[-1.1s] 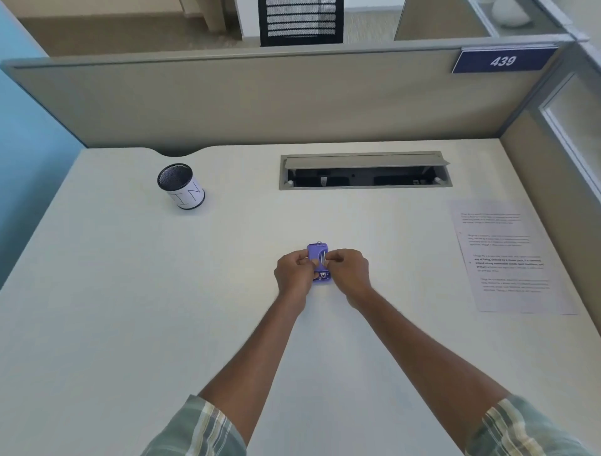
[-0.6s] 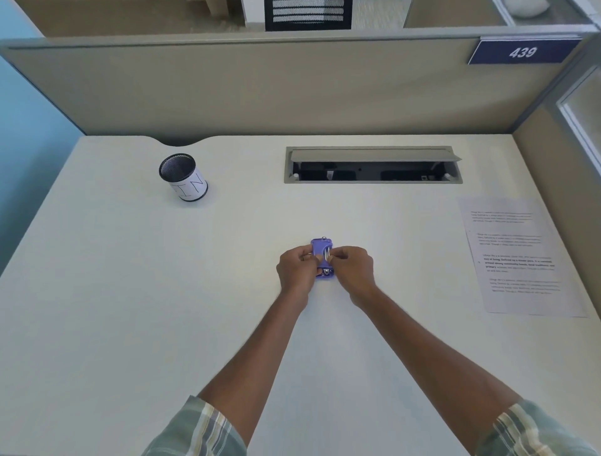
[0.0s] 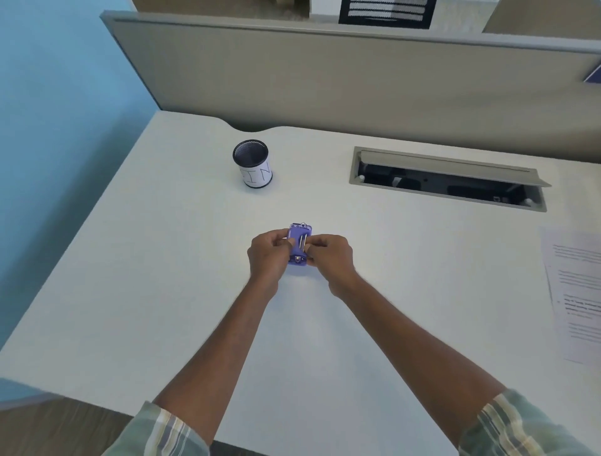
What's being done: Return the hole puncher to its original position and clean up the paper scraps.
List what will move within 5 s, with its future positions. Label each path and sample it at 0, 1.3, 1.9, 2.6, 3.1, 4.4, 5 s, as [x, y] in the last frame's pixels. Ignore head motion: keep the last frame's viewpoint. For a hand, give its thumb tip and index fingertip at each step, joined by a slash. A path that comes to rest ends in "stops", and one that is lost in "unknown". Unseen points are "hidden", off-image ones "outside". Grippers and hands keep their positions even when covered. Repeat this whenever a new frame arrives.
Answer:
purple hole puncher: [299, 244] [239, 237] [234, 239] stops
tiny white paper scrap: hidden [382, 285] [367, 270] [387, 287] [391, 286] [336, 228] hidden
tiny white paper scrap: hidden [381, 252] [386, 256] [392, 260] hidden hidden hidden
left hand: [285, 244]/[292, 234] [223, 226]/[220, 215] [365, 273]/[367, 264] [377, 288]/[386, 285] [386, 288]/[388, 287] [338, 227]/[341, 230] [249, 152]/[252, 159]
right hand: [313, 253]/[305, 254] [264, 240]/[262, 237] [394, 249]/[388, 251] [401, 257]/[398, 262] [404, 254]/[407, 261] [371, 225]/[371, 229] [276, 148]/[275, 155]

